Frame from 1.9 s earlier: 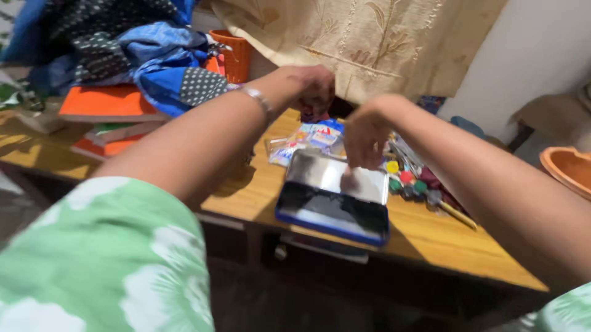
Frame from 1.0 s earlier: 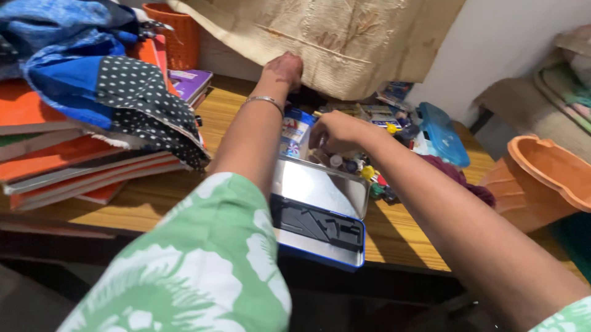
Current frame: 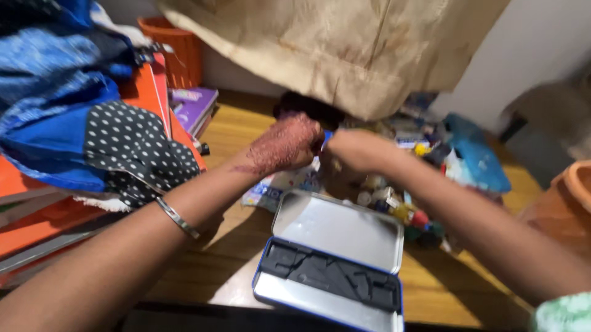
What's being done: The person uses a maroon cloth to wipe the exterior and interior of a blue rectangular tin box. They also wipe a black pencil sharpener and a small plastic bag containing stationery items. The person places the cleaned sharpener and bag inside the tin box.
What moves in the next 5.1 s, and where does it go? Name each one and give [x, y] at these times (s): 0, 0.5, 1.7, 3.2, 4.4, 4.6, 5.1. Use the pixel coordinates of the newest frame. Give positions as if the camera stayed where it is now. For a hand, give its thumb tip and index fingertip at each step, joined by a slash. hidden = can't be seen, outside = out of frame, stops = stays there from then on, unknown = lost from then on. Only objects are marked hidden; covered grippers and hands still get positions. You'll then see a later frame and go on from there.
maroon cloth: hidden hidden [551, 96] [571, 153] [515, 273] stops
blue tin box: [332, 258] [332, 258] [332, 258] [332, 258] [335, 274] [335, 263] [335, 263]
black plastic tray insert: [331, 275] [331, 275] [331, 275] [331, 275] [321, 286] [326, 277] [324, 274]
clear plastic set square: hidden [324, 110] hidden [241, 113] [315, 331] [310, 329] [310, 324]
left hand: [309, 153]/[318, 149] [333, 138]/[318, 107] [403, 43]/[439, 45] [230, 57]/[214, 47] [277, 323]/[280, 292] [276, 297]/[280, 274] [277, 287]/[275, 269]
right hand: [344, 175]/[323, 165] [331, 113]/[326, 107] [485, 49]/[472, 43] outside/[586, 89] outside outside outside

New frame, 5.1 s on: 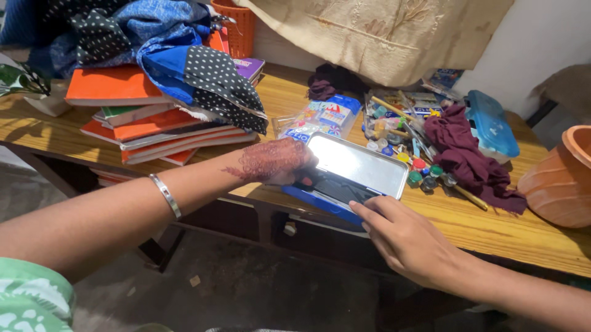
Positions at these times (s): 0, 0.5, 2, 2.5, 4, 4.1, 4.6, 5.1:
black plastic tray insert: [340, 188] [344, 185] [359, 138] [362, 147] [341, 183] [338, 184] [343, 177] [345, 193]
clear plastic set square: [328, 199] [332, 199] [336, 183] [334, 184] hidden hidden hidden hidden
left hand: [306, 183]/[305, 172] [307, 177]/[314, 169] [305, 137]/[308, 128] [310, 144]/[314, 133] [283, 167]/[299, 154] [284, 165]/[301, 152] [296, 166]/[294, 153] [293, 160]/[289, 150]
right hand: [369, 230]/[352, 205] [363, 232]/[351, 210] [382, 220]/[352, 197] [370, 216]/[357, 206] [372, 219]/[383, 197] [373, 221]/[386, 199] [386, 194]/[388, 185] [401, 163]/[406, 157]

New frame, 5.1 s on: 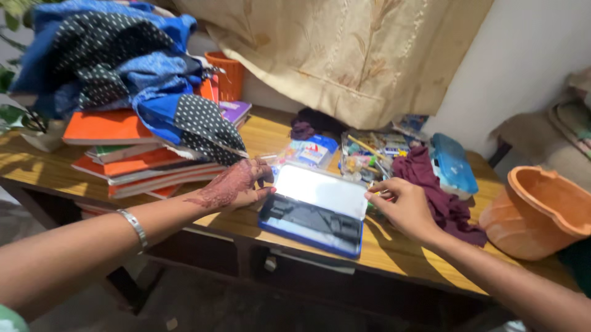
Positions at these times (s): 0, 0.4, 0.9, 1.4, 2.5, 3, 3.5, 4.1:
maroon cloth: [439, 196] [439, 196] [439, 196] [439, 196] [376, 69] [318, 89] [363, 92] [442, 108]
clear plastic geometry tool: hidden hidden hidden hidden [337, 92] hidden hidden [323, 137]
left hand: [271, 192]/[268, 183] [289, 158]/[288, 151] [275, 148]/[272, 141] [281, 152]/[271, 148] [340, 78]/[351, 84] [322, 84]/[346, 70] [376, 115]/[354, 103] [312, 129]/[318, 133]
right hand: [368, 196]/[373, 190] [377, 158]/[378, 152] [386, 141]/[387, 136] [388, 141]/[391, 135] [390, 70]/[388, 39] [327, 95]/[335, 68] [399, 85]/[399, 84] [504, 87]/[486, 86]

